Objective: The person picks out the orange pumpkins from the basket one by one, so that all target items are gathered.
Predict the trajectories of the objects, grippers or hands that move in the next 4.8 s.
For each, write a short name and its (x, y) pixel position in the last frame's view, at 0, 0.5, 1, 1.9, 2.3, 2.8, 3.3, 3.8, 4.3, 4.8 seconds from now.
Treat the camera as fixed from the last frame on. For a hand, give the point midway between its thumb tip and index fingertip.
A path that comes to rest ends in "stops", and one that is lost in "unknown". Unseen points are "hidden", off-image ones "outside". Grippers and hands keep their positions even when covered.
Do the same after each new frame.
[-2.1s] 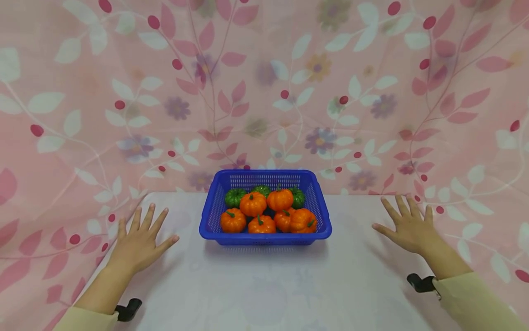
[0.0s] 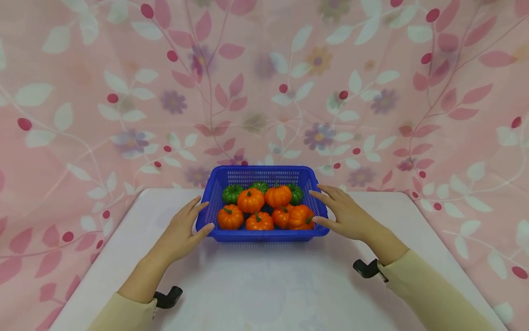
orange toy pumpkin: (301, 218) (301, 218) (301, 218) (300, 215) (309, 203) (338, 190) (345, 195) (338, 202) stops
right hand: (311, 207) (299, 210) (293, 213) (292, 210) (304, 197) (335, 181) (341, 185) (337, 191) stops

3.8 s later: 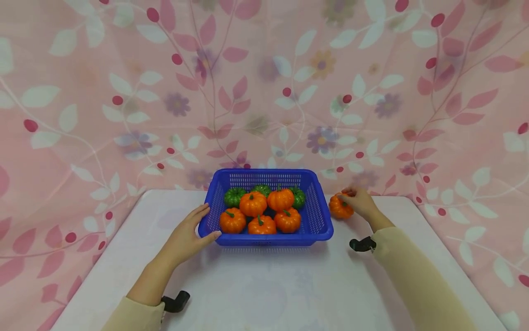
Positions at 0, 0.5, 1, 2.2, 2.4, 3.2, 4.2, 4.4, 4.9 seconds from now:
right hand: (339, 195) (339, 194) (340, 198) (350, 187) (345, 186) (303, 185) (280, 193) stops

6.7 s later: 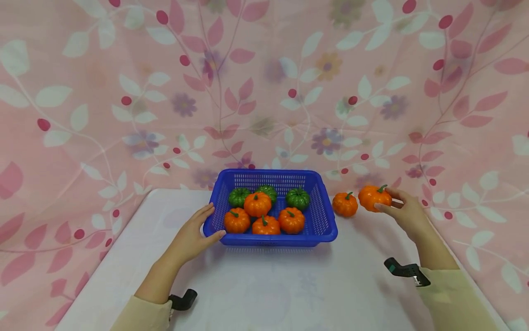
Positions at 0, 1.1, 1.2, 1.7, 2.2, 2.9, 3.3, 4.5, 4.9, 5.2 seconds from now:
orange toy pumpkin: (374, 198) (373, 206) stops
right hand: (380, 196) (378, 204) (378, 204) (376, 206) (377, 206) (382, 195) (376, 187) (289, 186) (268, 195) (264, 197)

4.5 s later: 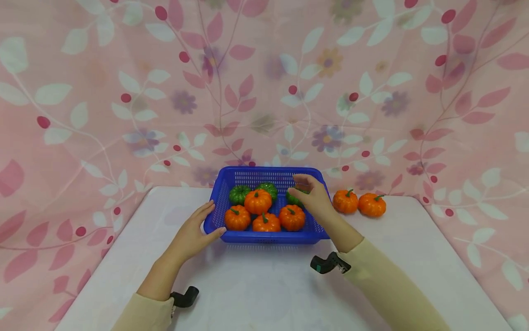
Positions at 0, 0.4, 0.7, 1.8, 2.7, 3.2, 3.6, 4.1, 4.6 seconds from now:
orange toy pumpkin: (258, 201) (258, 201) (258, 201) (258, 201) (269, 190) (304, 183) (336, 185) (381, 189) (402, 197)
right hand: (290, 183) (268, 192) (264, 195) (257, 197) (269, 185) (306, 179) (340, 180) (387, 186) (407, 195)

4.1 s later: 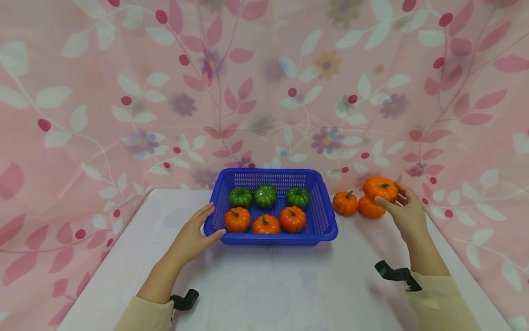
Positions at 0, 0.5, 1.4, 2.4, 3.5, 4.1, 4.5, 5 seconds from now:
orange toy pumpkin: (380, 190) (401, 198) (403, 206) (400, 209) hidden (401, 208) stops
right hand: (386, 187) (406, 196) (410, 205) (410, 208) (372, 185) (316, 196) (299, 201) (291, 207)

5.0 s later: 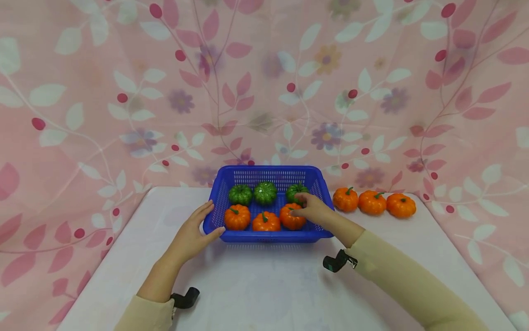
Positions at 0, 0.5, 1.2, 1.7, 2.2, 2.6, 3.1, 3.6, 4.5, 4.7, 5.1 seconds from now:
orange toy pumpkin: (293, 216) (292, 216) (292, 217) (292, 209) (311, 194) (336, 196) (356, 210) (353, 220) stops
right hand: (291, 204) (290, 208) (286, 212) (288, 201) (310, 186) (335, 187) (354, 200) (352, 211) (354, 215) (354, 214) (359, 205)

